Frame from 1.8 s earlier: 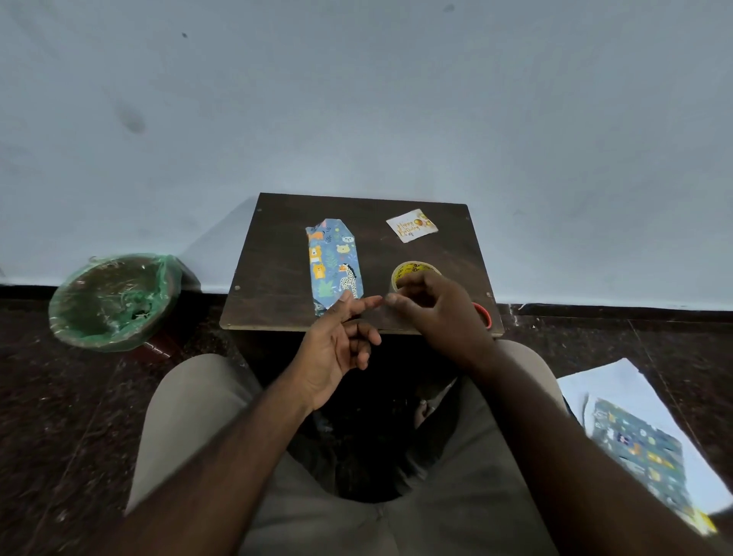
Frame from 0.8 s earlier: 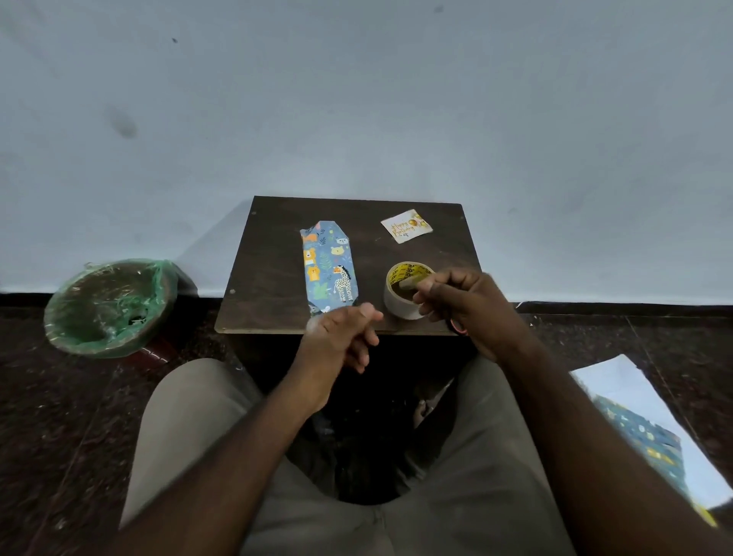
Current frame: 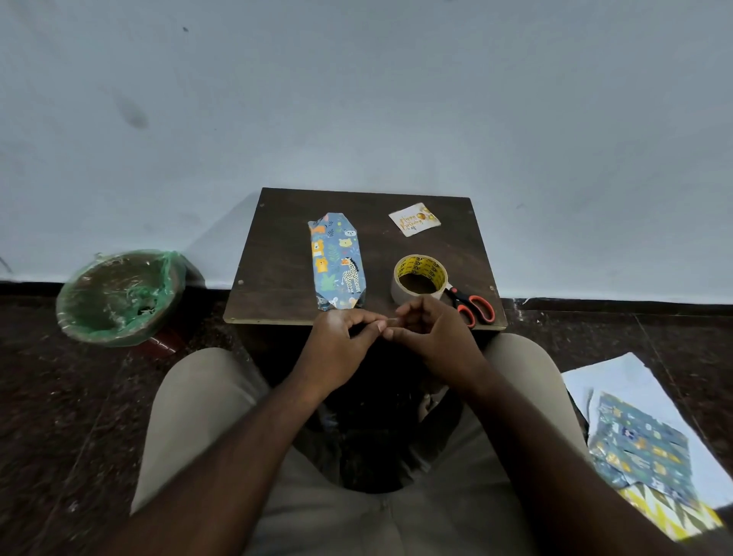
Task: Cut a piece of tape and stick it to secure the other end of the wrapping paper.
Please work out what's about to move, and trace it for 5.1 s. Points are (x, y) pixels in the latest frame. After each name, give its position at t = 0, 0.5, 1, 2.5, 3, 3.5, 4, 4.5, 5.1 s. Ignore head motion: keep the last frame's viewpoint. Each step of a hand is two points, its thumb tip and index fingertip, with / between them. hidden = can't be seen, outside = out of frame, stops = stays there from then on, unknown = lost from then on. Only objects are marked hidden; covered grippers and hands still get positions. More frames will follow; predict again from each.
small piece of clear tape: (386, 323) (390, 306) (375, 293) (349, 301) (353, 298) stops
left hand: (381, 321)/(389, 318) (374, 323)/(360, 279) (345, 297)/(334, 271) (340, 301)/(333, 275) (343, 295)/(334, 276) (339, 297)/(333, 278) (338, 298)/(334, 279) (336, 298)/(334, 279) (344, 298)/(334, 278)
right hand: (387, 334)/(392, 319) (407, 308)/(401, 309) (377, 308)/(381, 292) (355, 298)/(355, 300) (358, 293)/(361, 295) (358, 295)/(361, 291) (365, 294)/(360, 297) (364, 294)/(373, 291) (372, 297)/(367, 292)

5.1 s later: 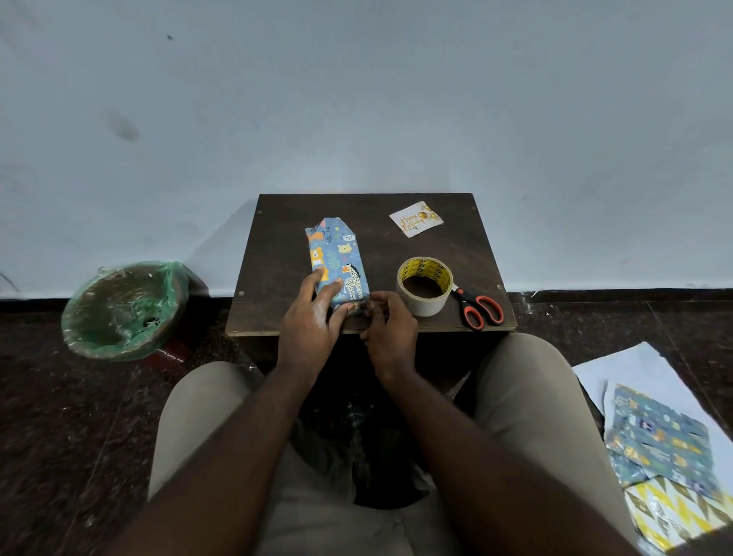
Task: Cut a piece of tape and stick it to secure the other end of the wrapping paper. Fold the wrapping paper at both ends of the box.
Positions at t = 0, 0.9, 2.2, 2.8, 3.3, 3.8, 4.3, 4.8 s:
box in blue animal-print wrapping paper: (337, 264) (337, 265) (334, 255) (332, 268) (338, 268) (340, 275) (324, 277) (324, 283)
left hand: (347, 305)/(335, 285) (328, 309)/(336, 283) (323, 289)/(317, 269) (319, 284)/(306, 255) (326, 263)/(314, 245) (328, 263)/(315, 253) (303, 283)/(292, 256) (301, 296)/(295, 262)
right hand: (376, 302)/(370, 297) (371, 306)/(364, 302) (348, 279)/(359, 268) (346, 285)/(359, 252) (356, 256)/(365, 248) (353, 270)/(350, 250) (359, 271)/(352, 239) (360, 278)/(356, 242)

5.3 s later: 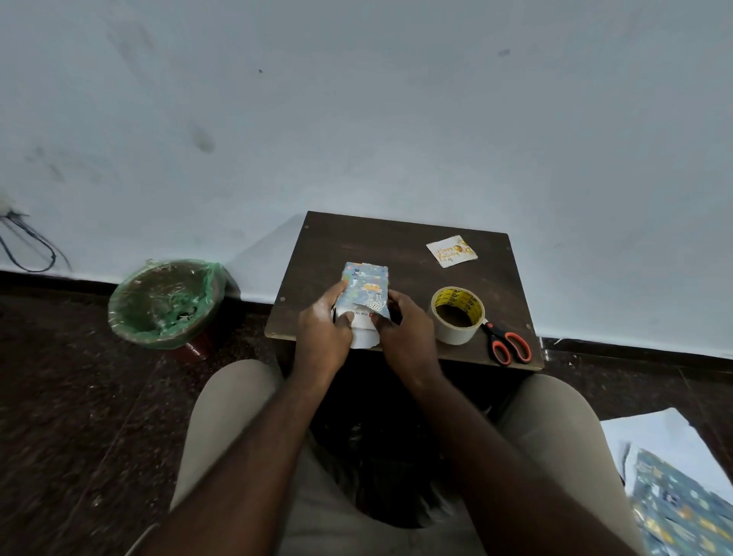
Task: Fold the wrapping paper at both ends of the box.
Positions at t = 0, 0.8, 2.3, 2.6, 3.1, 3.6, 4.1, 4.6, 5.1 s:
left hand: (344, 317)/(342, 282) (366, 331)/(350, 302) (356, 329)/(351, 295) (362, 327)/(352, 295) (358, 287)/(354, 284) (338, 288)/(354, 278) (343, 277)/(358, 279) (353, 275)/(362, 271) (350, 270)/(364, 274)
right hand: (376, 315)/(383, 290) (362, 332)/(386, 296) (369, 335)/(373, 292) (376, 340)/(393, 298) (399, 270)/(388, 259) (389, 279)/(372, 273) (368, 303)/(378, 291) (374, 288)/(376, 278) (380, 282)/(372, 274)

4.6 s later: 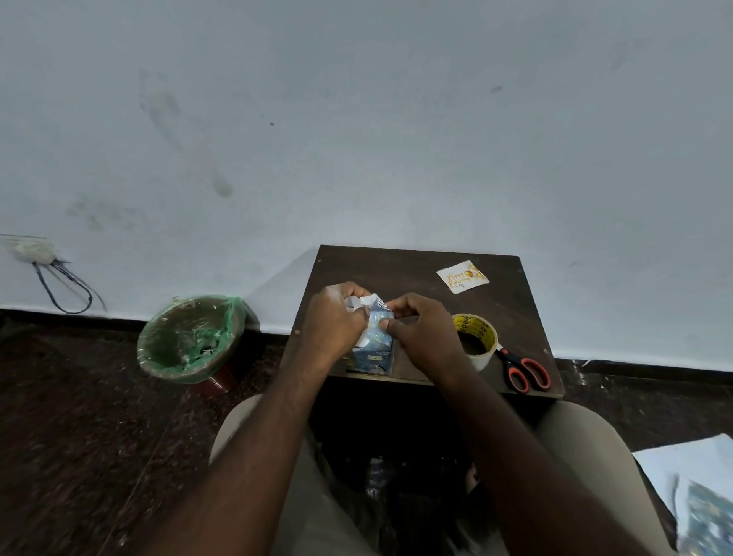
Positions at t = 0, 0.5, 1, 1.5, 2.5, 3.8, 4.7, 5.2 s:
box in blue animal-print wrapping paper: (371, 336) (373, 337) (370, 335) (366, 329) (363, 322) (368, 329) (376, 327) (376, 328)
left hand: (362, 307)/(371, 303) (358, 303)/(373, 306) (359, 313)/(353, 275) (386, 327)/(326, 296) (365, 329)/(333, 299) (365, 337)/(334, 287) (370, 331)/(376, 327) (369, 332)/(372, 330)
right hand: (383, 320)/(384, 310) (388, 313)/(381, 305) (390, 307)/(386, 300) (390, 302)/(390, 296) (383, 307)/(387, 306) (378, 335)/(380, 309) (387, 338)/(385, 336) (385, 339)/(381, 334)

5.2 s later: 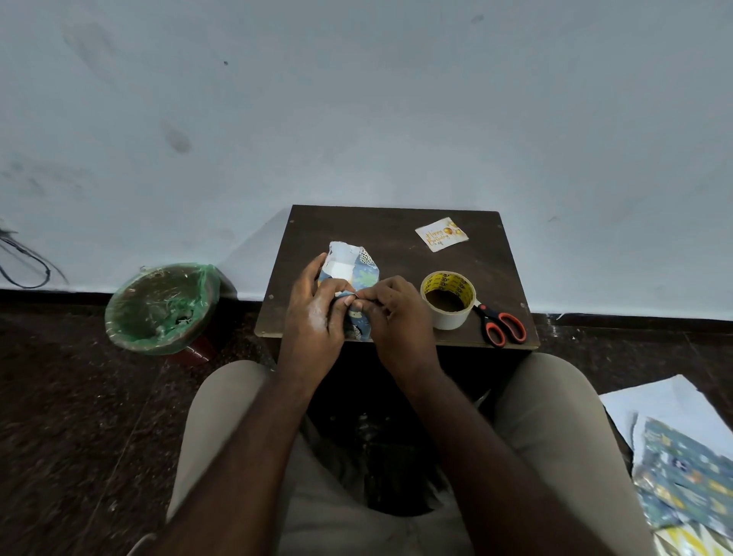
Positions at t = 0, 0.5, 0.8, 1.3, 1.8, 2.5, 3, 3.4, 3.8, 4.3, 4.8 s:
left hand: (343, 292)/(347, 290) (342, 293)/(344, 278) (342, 292)/(343, 282) (338, 293)/(330, 262) (334, 291)/(321, 252) (336, 291)/(337, 271) (339, 294)/(340, 286) (343, 296)/(320, 250) (364, 294)/(296, 263) (340, 288)/(315, 268) (335, 287)/(327, 266)
right hand: (360, 299)/(357, 294) (357, 300)/(360, 300) (352, 298)/(355, 299) (352, 292)/(348, 293) (344, 287)/(345, 294) (347, 280)/(346, 284) (371, 268)/(373, 263) (374, 265)/(370, 264) (370, 270)/(369, 275) (357, 289)/(350, 307) (352, 291)/(344, 287)

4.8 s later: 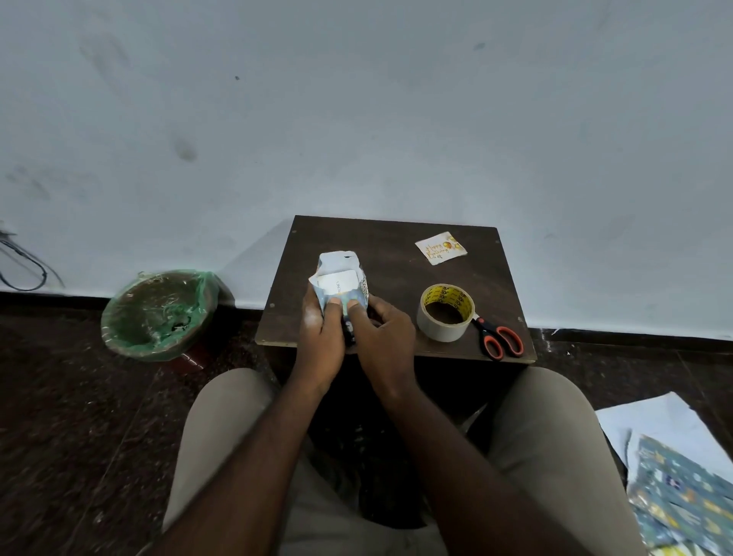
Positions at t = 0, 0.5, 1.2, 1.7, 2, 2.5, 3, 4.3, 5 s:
left hand: (337, 297)/(330, 276) (348, 300)/(332, 275) (332, 300)/(337, 286) (324, 294)/(338, 291) (308, 290)/(322, 280) (321, 286)/(304, 275) (346, 303)/(342, 301) (339, 299)/(341, 294) (337, 302)/(340, 291)
right hand: (354, 301)/(346, 297) (356, 299)/(347, 309) (369, 296)/(364, 313) (364, 294)/(369, 300) (330, 322)/(342, 312) (350, 319)/(363, 297) (358, 314)/(364, 297) (364, 302)/(361, 295) (354, 298)/(348, 294)

